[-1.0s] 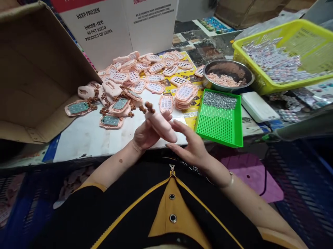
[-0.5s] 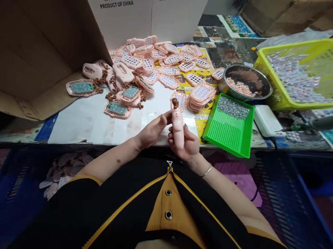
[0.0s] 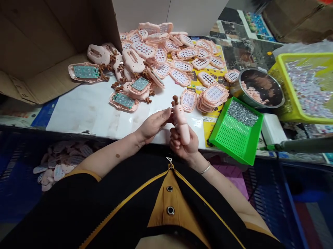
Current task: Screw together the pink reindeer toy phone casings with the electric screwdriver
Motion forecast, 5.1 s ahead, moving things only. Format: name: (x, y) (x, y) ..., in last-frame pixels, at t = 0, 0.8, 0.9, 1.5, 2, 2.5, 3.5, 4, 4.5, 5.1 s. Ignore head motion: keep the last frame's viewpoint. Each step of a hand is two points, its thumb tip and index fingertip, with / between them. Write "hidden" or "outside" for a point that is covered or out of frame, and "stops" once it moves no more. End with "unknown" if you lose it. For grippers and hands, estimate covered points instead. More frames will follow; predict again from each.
assembled pink reindeer toy phone: (181, 124) (152, 124) (141, 126) hidden hidden hidden hidden hidden hidden hidden
pink antlered back casing with circuit board: (86, 72) (86, 72) (86, 72) (86, 72) (88, 80) (155, 115) (168, 137) (164, 130) (154, 117) (160, 114)
pink front casing with keypad holes: (188, 100) (188, 100) (188, 100) (188, 100) (188, 100) (188, 100) (188, 100) (188, 100) (183, 103) (173, 120)
left hand: (175, 107)/(181, 115) (157, 128)/(155, 120) (143, 130)/(144, 123) (88, 96)/(79, 80) (96, 91)/(83, 69) (158, 129)/(149, 99) (172, 138)/(172, 136) (168, 130)/(169, 129) (159, 117)/(162, 113) (162, 111)/(164, 111)
right hand: (180, 120)/(171, 124) (152, 138)/(153, 133) (147, 142)/(146, 132) (146, 139)/(144, 139) (146, 131)/(145, 134) (158, 123)/(156, 122) (178, 114)/(173, 115) (182, 114)/(174, 118) (182, 114)/(178, 118) (188, 123)/(172, 117)

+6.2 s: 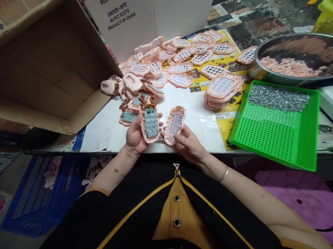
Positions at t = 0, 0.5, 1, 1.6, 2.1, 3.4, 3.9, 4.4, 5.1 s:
pink antlered back casing with circuit board: (151, 124) (161, 121) (165, 123) (161, 136) (164, 131) (174, 146) (176, 151) (165, 139) (176, 127)
pink front casing with keypad holes: (175, 125) (170, 124) (173, 124) (170, 136) (171, 130) (182, 145) (178, 141) (173, 137) (175, 123)
left hand: (145, 112)/(156, 112) (170, 119)/(160, 104) (176, 126)/(165, 107) (160, 123)/(166, 118) (164, 132)/(161, 124) (171, 140)/(173, 136) (178, 147)/(171, 139) (176, 142)/(172, 131) (178, 136)/(174, 121)
right hand: (172, 135)/(170, 123) (161, 137)/(164, 120) (161, 141)/(165, 124) (169, 149)/(158, 136) (164, 141)/(161, 128) (177, 132)/(169, 134) (169, 134)/(169, 140) (173, 144)/(169, 137) (179, 133)/(181, 124)

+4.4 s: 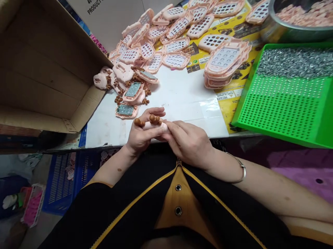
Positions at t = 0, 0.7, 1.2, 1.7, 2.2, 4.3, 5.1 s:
pink antlered back casing with circuit board: (156, 129) (169, 115) (168, 110) (169, 114) (169, 109) (212, 114) (220, 110)
pink front casing with keypad holes: (162, 127) (167, 111) (166, 105) (168, 110) (167, 104) hidden hidden
left hand: (166, 131)/(163, 119) (170, 124)/(166, 109) (162, 121)/(158, 108) (167, 122)/(164, 109) (173, 124)/(163, 109) (218, 103)/(221, 99) (232, 101)/(232, 97)
right hand: (164, 134)/(161, 127) (172, 121)/(175, 111) (177, 110)/(178, 103) (177, 113)/(178, 105) (179, 107)/(174, 107) unknown

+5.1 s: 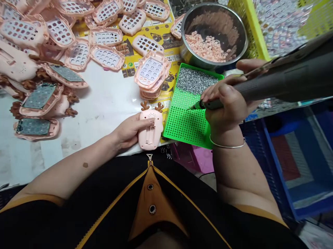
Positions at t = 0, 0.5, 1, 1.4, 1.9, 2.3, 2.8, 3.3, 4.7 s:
pink antlered back casing with circuit board: (150, 129) (150, 130) (150, 132) (149, 133) (148, 134) (148, 134) (148, 134) (147, 137) (145, 144)
dark electric screwdriver: (273, 82) (269, 83) (261, 121) (239, 117) (237, 126) (272, 104) (274, 80) (276, 82) hidden
left hand: (157, 121)/(158, 117) (157, 123)/(158, 117) (158, 126)/(159, 122) (158, 128)/(160, 124) (157, 129)/(158, 126) (157, 129)/(157, 126) (157, 128)/(158, 126) (158, 133)/(158, 129) (158, 137)/(154, 136)
right hand: (219, 89)/(237, 71) (213, 89)/(228, 75) (223, 124)/(226, 118) (187, 122)/(191, 120) (161, 132)/(168, 119) (235, 113)/(254, 87) (220, 88)/(232, 73) (219, 87)/(224, 73) unknown

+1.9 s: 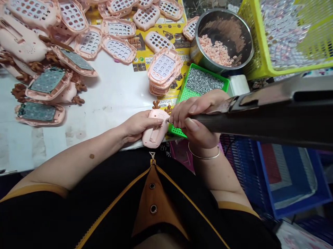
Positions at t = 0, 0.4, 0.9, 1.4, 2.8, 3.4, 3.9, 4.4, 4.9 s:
pink antlered back casing with circuit board: (156, 128) (155, 128) (156, 128) (155, 130) (153, 137) (153, 137) (151, 138) (155, 124) (152, 116)
dark electric screwdriver: (260, 116) (291, 100) (285, 82) (287, 84) hidden (258, 103) (267, 106) (321, 94) (296, 81)
left hand: (167, 123)/(166, 120) (166, 123)/(165, 121) (166, 123)/(166, 121) (166, 127)/(165, 124) (166, 131)/(161, 130) (166, 133)/(162, 131) (164, 134)/(161, 130) (163, 123)/(163, 112) (156, 115)/(157, 109)
right hand: (179, 122)/(184, 111) (259, 105)/(281, 81) (234, 87)/(245, 74) (234, 85)/(238, 73) unknown

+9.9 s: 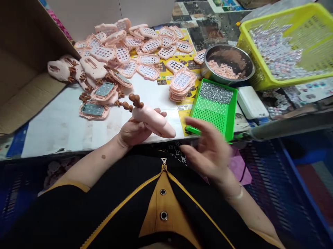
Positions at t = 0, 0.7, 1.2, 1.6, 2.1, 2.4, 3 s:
pink antlered back casing with circuit board: (154, 121) (147, 119) (142, 127) (86, 150) hidden hidden hidden
left hand: (148, 124)/(154, 112) (128, 112)/(143, 110) (129, 115)/(141, 118) (73, 139)/(79, 139) (12, 172)/(9, 172) (104, 124)/(94, 107) (77, 122)/(69, 121)
right hand: (176, 146)/(179, 120) (151, 118)/(144, 130) (147, 124)/(144, 134) (129, 141)/(133, 137) (125, 147)/(131, 143) (121, 144)/(128, 144) (111, 124)/(112, 125)

